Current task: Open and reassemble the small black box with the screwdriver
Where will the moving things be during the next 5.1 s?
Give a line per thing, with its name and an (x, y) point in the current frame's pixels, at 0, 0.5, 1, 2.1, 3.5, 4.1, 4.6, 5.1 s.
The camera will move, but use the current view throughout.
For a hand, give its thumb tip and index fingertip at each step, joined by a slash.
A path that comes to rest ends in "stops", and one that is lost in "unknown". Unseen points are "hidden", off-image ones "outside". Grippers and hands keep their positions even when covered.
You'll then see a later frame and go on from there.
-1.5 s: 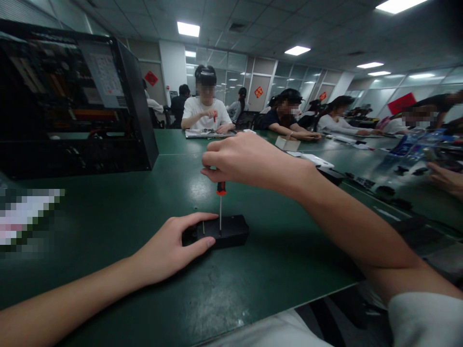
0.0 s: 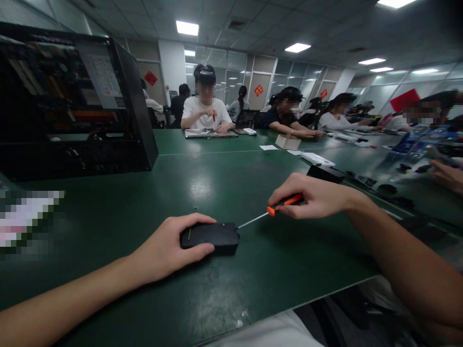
orange and black screwdriver: (275, 209) (270, 212) (249, 213) (241, 204) stops
small black box base: (211, 246) (211, 245) (211, 245) (211, 237) (354, 194) stops
flat black box lid: (211, 234) (210, 234) (210, 232) (193, 204) (200, 215) (222, 202) (362, 174) (359, 184)
left hand: (214, 246)/(217, 227) (215, 246)/(217, 227) (213, 246)/(216, 221) (192, 195)/(193, 216) (199, 211)/(198, 213) (200, 218)/(204, 212) (204, 222)/(209, 220) (205, 223)/(210, 221)
right hand: (284, 211)/(270, 213) (273, 216)/(263, 218) (253, 220)/(244, 213) (243, 211)/(240, 206) (325, 183)/(323, 172) (231, 205)/(217, 206) (363, 177)/(359, 172) (366, 190)/(354, 186)

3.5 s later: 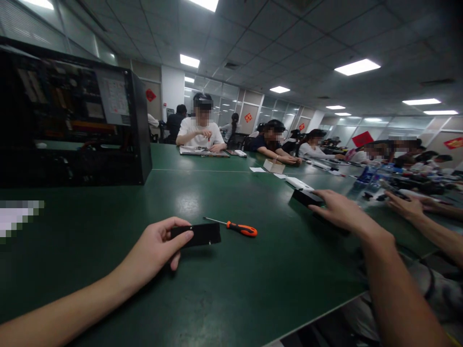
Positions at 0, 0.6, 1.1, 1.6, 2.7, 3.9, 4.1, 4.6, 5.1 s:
flat black box lid: (196, 234) (218, 222) (338, 201) (336, 209) stops
left hand: (196, 231)/(192, 232) (197, 238)/(199, 231) (200, 241)/(204, 240) (200, 243)/(205, 241) (199, 244)/(204, 245) (199, 247)/(205, 251) (199, 246)/(205, 250) (202, 250)/(206, 257) (201, 251)/(206, 258)
right hand: (306, 206)/(305, 196) (228, 225)/(213, 226) (336, 203)/(333, 198) (340, 214)/(330, 210) (337, 210)/(331, 208) (321, 197)/(320, 206) (320, 197)/(321, 206) (317, 198)/(315, 205) (318, 197)/(316, 203)

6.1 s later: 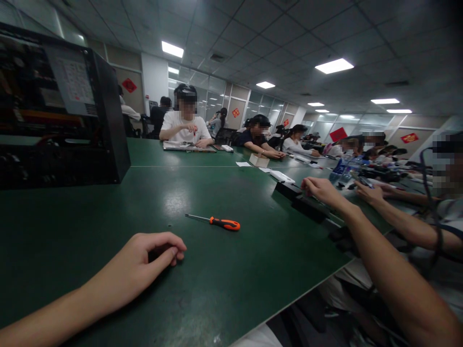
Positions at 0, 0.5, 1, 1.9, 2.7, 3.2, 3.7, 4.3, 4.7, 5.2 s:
orange and black screwdriver: (216, 222) (216, 222) (216, 222) (217, 210) (227, 199) (226, 199) (211, 196) (205, 205) (203, 208) (200, 208)
small black box base: (287, 193) (273, 182) (187, 241) (194, 251) (193, 250) stops
flat black box lid: (289, 187) (272, 176) (185, 234) (194, 241) stops
left hand: (180, 248)/(186, 256) (179, 245)/(185, 251) (182, 251)/(184, 231) (196, 247)/(198, 234) (196, 246)/(197, 233) (195, 247)/(196, 233) (193, 254)/(194, 230) (192, 252)/(191, 234) (191, 252)/(192, 235) (189, 251)/(193, 229)
right hand: (303, 179)/(301, 188) (275, 183)/(275, 180) (198, 259)/(197, 240) (220, 213)/(220, 207) (230, 188)/(224, 172) (227, 190)/(221, 175) (203, 189)/(194, 181) (211, 198)/(196, 197) (208, 201)/(194, 200) (194, 200)/(183, 199)

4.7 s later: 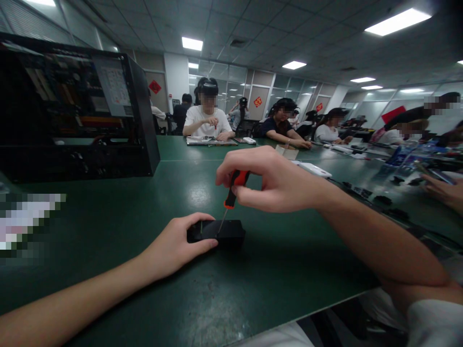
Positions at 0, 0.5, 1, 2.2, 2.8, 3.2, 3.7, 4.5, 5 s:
orange and black screwdriver: (231, 198) (228, 196) (231, 202) (261, 211) (245, 217) (238, 218) (235, 216) (241, 215) (229, 219)
small black box base: (221, 238) (219, 236) (221, 236) (209, 242) (211, 241) (207, 240) (206, 238) (208, 240) (208, 242)
flat black box lid: (221, 229) (219, 228) (220, 227) (209, 233) stops
left hand: (218, 240)/(217, 225) (215, 239)/(218, 219) (211, 234)/(225, 229) (215, 243)/(220, 229) (216, 241)/(222, 227) (210, 241)/(211, 226) (202, 239)/(204, 220) (204, 240)/(205, 224) (205, 242)/(207, 224)
right hand: (236, 191)/(222, 190) (222, 190)/(212, 188) (241, 204)/(223, 202) (256, 220)/(268, 212) (238, 230)/(244, 216) (238, 226)/(234, 216) (238, 222)/(230, 214) (244, 219)/(235, 211) (232, 228)/(222, 221)

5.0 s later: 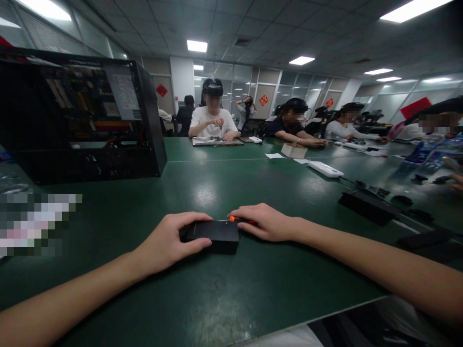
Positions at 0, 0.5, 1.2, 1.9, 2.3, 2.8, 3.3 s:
orange and black screwdriver: (234, 219) (235, 210) (224, 248) stops
small black box base: (213, 242) (212, 238) (261, 168) (324, 182) stops
flat black box lid: (213, 230) (192, 204) (201, 204) (218, 228) (217, 227) (325, 166) (325, 174)
left hand: (211, 242)/(212, 224) (191, 194)/(187, 212) (205, 213)/(205, 215) (213, 227)/(212, 234) (212, 227)/(218, 229) (209, 231)/(218, 232) (208, 232)/(218, 238)
right hand: (238, 228)/(227, 221) (240, 215)/(235, 209) (267, 171)/(265, 157) (273, 167)/(271, 169) (229, 232)/(232, 231) (324, 164)/(326, 162) (323, 176)/(329, 174)

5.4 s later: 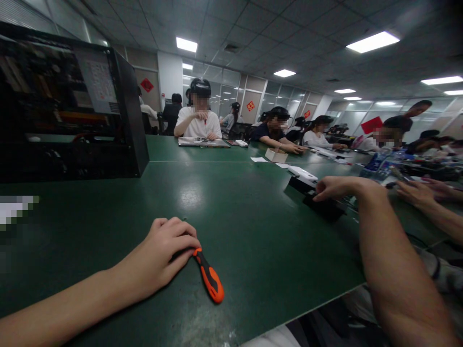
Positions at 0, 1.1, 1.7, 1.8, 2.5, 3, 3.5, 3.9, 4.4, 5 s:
orange and black screwdriver: (203, 264) (242, 195) (254, 195) (254, 195) (250, 189) (256, 193) (239, 219) (239, 221) stops
small black box base: (324, 208) (208, 240) stops
flat black box lid: (326, 200) (208, 232) stops
left hand: (190, 247)/(202, 253) (200, 244)/(201, 218) (199, 242)/(202, 225) (200, 242)/(201, 225) (201, 249)/(202, 229) (201, 249)/(202, 232) (202, 249)/(203, 229) (202, 250)/(201, 229) (200, 249)/(200, 229) (201, 253)/(204, 226)
right hand: (314, 194)/(320, 190) (249, 183)/(248, 181) (254, 181)/(257, 174) (253, 183)/(256, 175) (246, 178)/(252, 173) (247, 171)/(248, 175) (232, 241)/(221, 223) stops

